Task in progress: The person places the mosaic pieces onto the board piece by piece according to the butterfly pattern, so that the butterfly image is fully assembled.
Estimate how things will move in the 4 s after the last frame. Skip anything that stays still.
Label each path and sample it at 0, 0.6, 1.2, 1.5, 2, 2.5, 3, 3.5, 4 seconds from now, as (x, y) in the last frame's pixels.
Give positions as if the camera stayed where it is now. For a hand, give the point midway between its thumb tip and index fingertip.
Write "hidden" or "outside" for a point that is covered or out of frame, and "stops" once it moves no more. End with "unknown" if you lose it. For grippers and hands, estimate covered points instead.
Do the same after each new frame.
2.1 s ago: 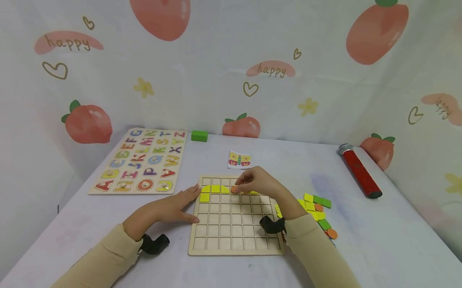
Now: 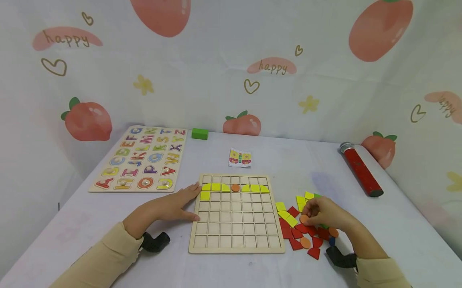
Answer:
orange round mosaic piece: (305, 218) (281, 205) (236, 197) (220, 196) (216, 196) stops
right hand: (301, 222) (278, 204) (233, 196) (218, 195) (215, 195) (232, 195) (256, 196) (277, 200) (279, 207)

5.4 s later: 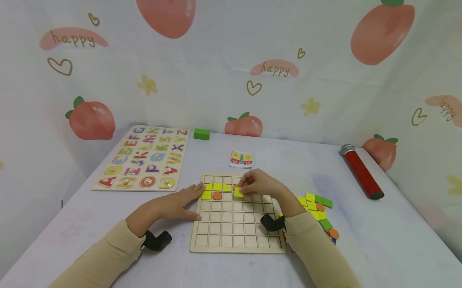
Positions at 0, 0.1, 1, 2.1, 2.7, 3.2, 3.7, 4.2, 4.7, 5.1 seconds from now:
yellow square mosaic piece: (238, 192) (234, 193) (227, 196) stops
green square mosaic piece: (327, 203) (327, 203) (327, 203) (327, 203) (327, 203) (325, 202) (325, 201) (314, 193) (282, 185) (258, 187)
right hand: (237, 191) (233, 191) (225, 196) (295, 187) (323, 197) (325, 204) (325, 201) (312, 190) (280, 183) (257, 184)

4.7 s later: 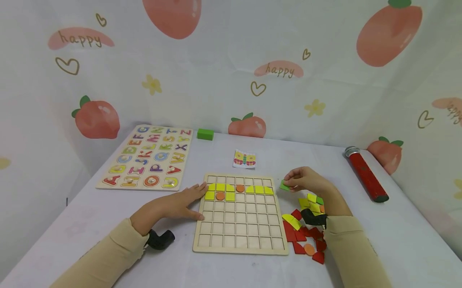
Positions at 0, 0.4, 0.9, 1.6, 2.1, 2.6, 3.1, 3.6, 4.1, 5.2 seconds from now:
green square mosaic piece: (285, 186) (261, 188) (241, 193) (240, 197) stops
yellow square mosaic piece: (304, 202) (304, 202) (304, 202) (304, 202) (304, 202) (304, 202) (304, 202) (304, 202) (305, 202) (276, 193)
right hand: (283, 184) (260, 185) (239, 190) (238, 195) (238, 196) (240, 194) (275, 188) (299, 200) (302, 205) (274, 191)

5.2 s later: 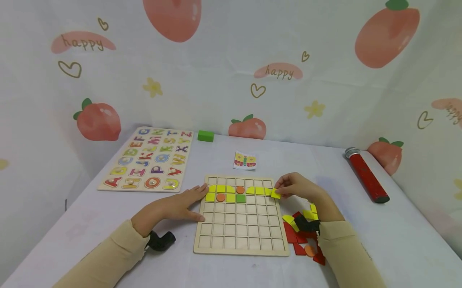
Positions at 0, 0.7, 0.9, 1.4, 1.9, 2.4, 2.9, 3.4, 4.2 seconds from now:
yellow square mosaic piece: (276, 194) (251, 198) stops
orange round mosaic piece: (324, 210) (324, 210) (324, 210) (324, 210) (324, 210) (324, 210) (325, 211) (324, 211) (308, 199)
right hand: (274, 192) (250, 197) (249, 198) (255, 194) (289, 193) (312, 204) (323, 211) (323, 213) (304, 199)

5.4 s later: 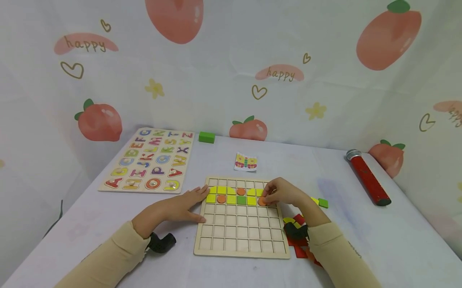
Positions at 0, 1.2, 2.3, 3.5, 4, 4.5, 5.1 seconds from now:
yellow square mosaic piece: (314, 202) (314, 202) (314, 201) (273, 201) stops
right hand: (261, 201) (303, 197) (310, 201) (272, 199) (270, 201) (279, 208) (287, 223)

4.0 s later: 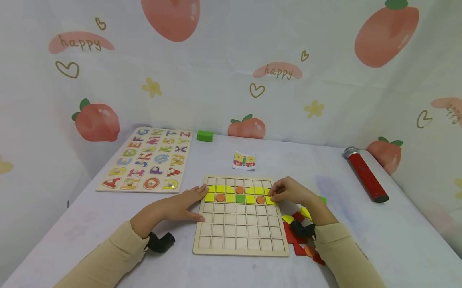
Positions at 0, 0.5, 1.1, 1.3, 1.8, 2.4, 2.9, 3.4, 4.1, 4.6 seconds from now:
yellow quarter-circle mosaic piece: (287, 218) (287, 218) (288, 218) (288, 218) (276, 206) (246, 197) (225, 200) (210, 203) stops
right hand: (268, 199) (278, 206) (286, 221) (286, 219) (272, 207) (242, 199) (221, 200) (207, 204) (207, 206) (208, 209)

